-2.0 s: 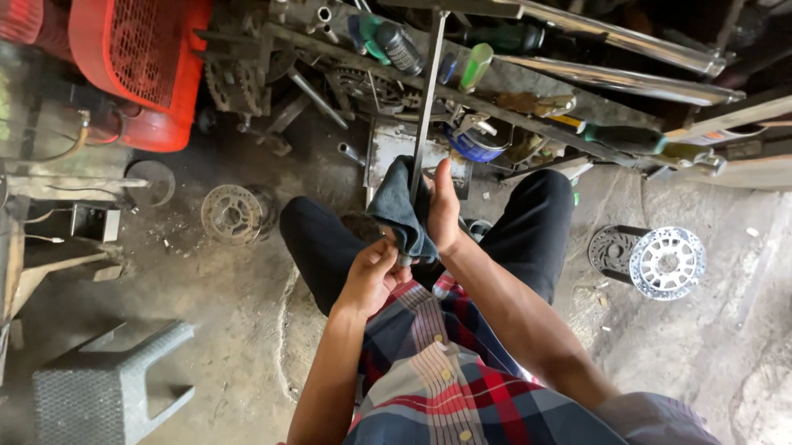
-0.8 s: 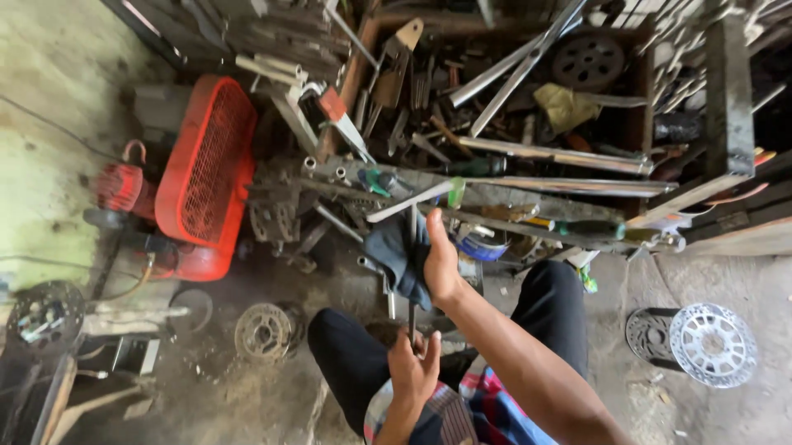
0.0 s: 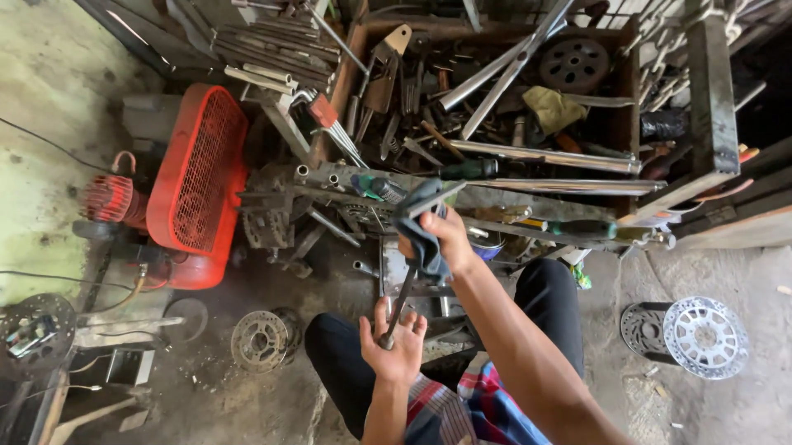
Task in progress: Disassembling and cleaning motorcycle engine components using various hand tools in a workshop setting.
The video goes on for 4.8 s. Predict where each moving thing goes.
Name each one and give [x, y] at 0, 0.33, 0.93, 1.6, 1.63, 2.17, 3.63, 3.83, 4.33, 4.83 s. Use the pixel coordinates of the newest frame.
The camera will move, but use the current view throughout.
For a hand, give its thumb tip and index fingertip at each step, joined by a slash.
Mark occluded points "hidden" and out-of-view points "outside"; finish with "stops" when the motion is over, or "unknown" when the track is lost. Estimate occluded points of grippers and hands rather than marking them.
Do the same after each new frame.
metal T-handle socket wrench: [408, 274] [405, 231] [376, 282] [359, 295] [363, 298] [404, 330] [438, 313] [438, 310] [435, 291] [433, 313]
dark blue-grey rag: [422, 225] [390, 283] [409, 299] [448, 296] [452, 298] [470, 305] [469, 308] [461, 297] [499, 318] [444, 289]
left hand: [365, 314]/[388, 302] [373, 307]/[403, 287] [346, 294]/[345, 270] [309, 288]/[339, 279] [338, 292]/[356, 285] [448, 333]/[442, 321] [444, 312]/[440, 311] [443, 308]/[438, 309] [426, 294]/[425, 302] [436, 309]/[436, 324]
right hand: [432, 217]/[415, 222] [394, 287]/[387, 273] [391, 326]/[392, 299] [453, 298]/[456, 299] [460, 295]/[462, 298] [461, 327]/[469, 299] [460, 292]/[467, 281] [452, 289]/[465, 297] [492, 295]/[502, 297] [439, 285]/[443, 270]

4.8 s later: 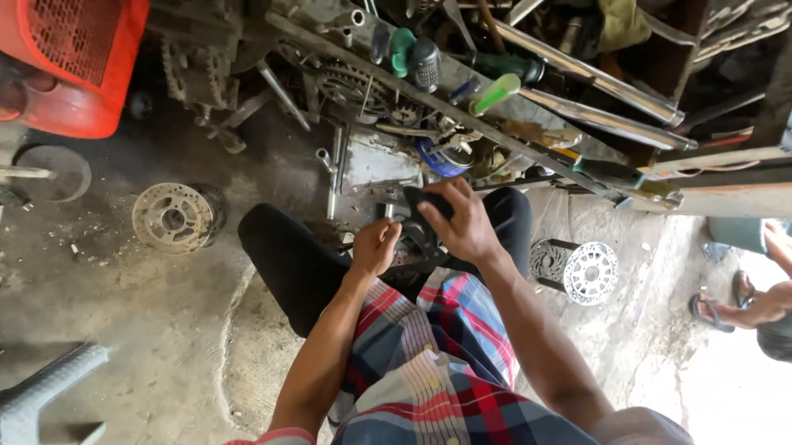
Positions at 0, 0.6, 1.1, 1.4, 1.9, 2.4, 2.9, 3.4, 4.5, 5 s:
metal T-handle socket wrench: [391, 227] [401, 235] [403, 228] [381, 215] [383, 227] [382, 215] [398, 220] [382, 201] [400, 224] [391, 202]
dark blue-grey rag: [428, 210] [426, 205] [443, 184] [428, 216] [426, 217] [430, 218] [417, 216] [431, 237] [439, 216] [438, 240]
left hand: [397, 225]/[390, 239] [392, 229]/[391, 245] [393, 227]/[385, 246] [374, 219]/[376, 239] [387, 226]/[391, 242] [385, 221]/[385, 230] [391, 223]/[391, 232] [375, 209]/[376, 222] [397, 238]/[401, 235] [392, 215]/[388, 213]
right hand: [426, 205]/[429, 188] [451, 174]/[430, 171] [442, 187]/[448, 178] [466, 178]/[446, 183] [445, 184]/[417, 202] [444, 187]/[428, 198] [432, 198]/[414, 203] [434, 222]/[423, 229] [469, 198]/[453, 193] [446, 229]/[437, 224]

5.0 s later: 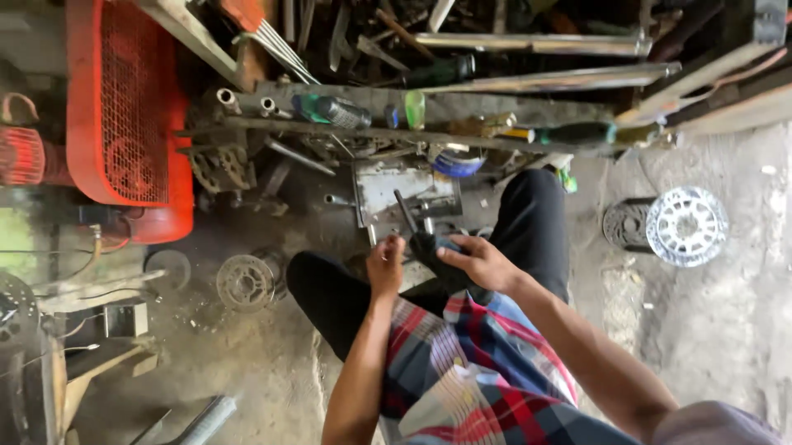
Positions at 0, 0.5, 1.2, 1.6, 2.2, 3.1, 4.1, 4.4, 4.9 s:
metal T-handle socket wrench: [401, 229] [396, 227] [394, 227] [345, 230] [364, 222] [369, 237] [395, 233] [407, 243] [401, 247]
dark blue-grey rag: [438, 257] [425, 274] [435, 275] [439, 277] [404, 251] [435, 224] [472, 208] [423, 222] [403, 244]
left hand: [404, 240]/[401, 239] [390, 247]/[391, 238] [393, 244]/[388, 238] [354, 231]/[358, 232] [388, 251]/[374, 240] [372, 253]/[389, 254] [392, 248]/[400, 250] [400, 249]/[407, 242] [400, 253]/[399, 246]
right hand: [440, 246]/[436, 241] [433, 234]/[412, 249] [424, 227]/[413, 250] [437, 263]/[428, 273] [393, 274]/[394, 227] [444, 215]/[430, 211] [449, 215]/[463, 206] [426, 219]/[430, 204] [399, 252]/[402, 232]

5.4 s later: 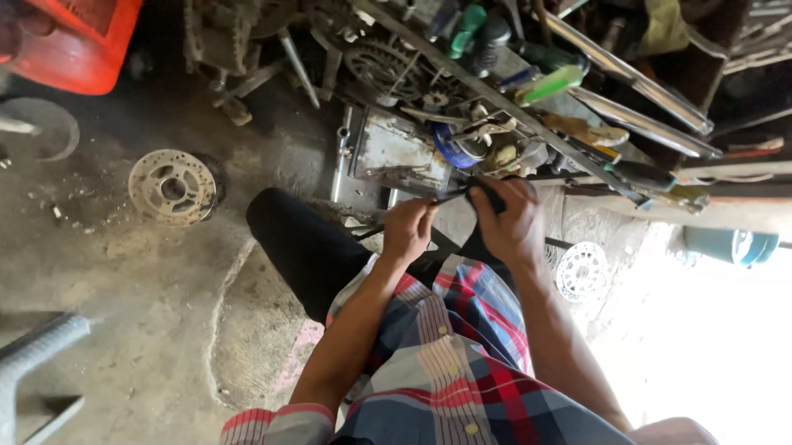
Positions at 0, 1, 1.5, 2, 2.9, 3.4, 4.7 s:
metal T-handle socket wrench: [427, 204] [419, 195] [409, 179] [317, 174] [423, 176] [396, 188] [417, 212]
dark blue-grey rag: [486, 195] [487, 200] [464, 179] [430, 215] [489, 234] [493, 228] [454, 217]
left hand: [432, 205]/[431, 199] [418, 204]/[421, 200] [411, 197]/[414, 191] [335, 217]/[328, 218] [423, 198]/[424, 191] [390, 177]/[388, 203] [417, 214]/[403, 229]
right hand: [479, 188]/[490, 174] [506, 169]/[492, 165] [499, 165]/[484, 170] [432, 174]/[407, 194] [506, 194]/[474, 193] [521, 199]/[488, 196] [488, 193]/[458, 195]

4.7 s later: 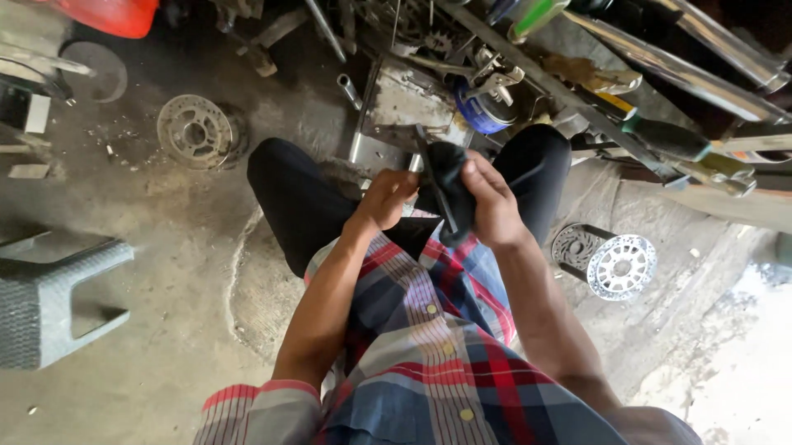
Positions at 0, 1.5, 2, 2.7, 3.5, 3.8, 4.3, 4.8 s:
metal T-handle socket wrench: [415, 180] [414, 163] [402, 200] [428, 214] [431, 183] [391, 159] [409, 171] [414, 179]
dark blue-grey rag: [449, 188] [469, 201] [446, 182] [445, 190] [483, 142] [459, 182] [454, 205] [443, 219]
left hand: [412, 183]/[401, 198] [414, 164]/[407, 184] [444, 199]/[436, 205] [447, 216]/[432, 221] [437, 187]/[434, 196] [393, 161]/[395, 174] [404, 174]/[405, 189] [408, 181]/[412, 185]
right hand: [487, 164]/[456, 165] [467, 202]/[471, 182] [430, 185]/[441, 172] [446, 168]/[439, 167] [510, 121]/[493, 127] [501, 166]/[474, 154] [478, 171]/[451, 176] [453, 169]/[413, 185]

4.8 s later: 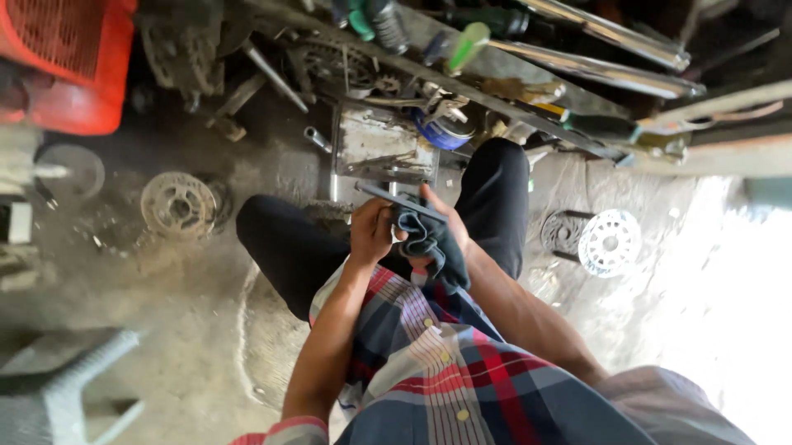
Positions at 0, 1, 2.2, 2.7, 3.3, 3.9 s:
metal T-handle socket wrench: [394, 205] [353, 223] [388, 220] [338, 159] [344, 161] [347, 168]
dark blue-grey rag: [429, 237] [433, 213] [467, 156] [446, 186] [465, 137] [397, 182]
left hand: [388, 208]/[393, 211] [340, 208]/[354, 225] [381, 212]/[373, 217] [342, 179]/[350, 193] [344, 177]/[357, 194] [368, 185]/[380, 184]
right hand: [427, 189]/[394, 212] [453, 172]/[417, 186] [467, 155]/[466, 157] [440, 204]/[443, 176] [462, 141]/[474, 108] [385, 205]/[381, 184]

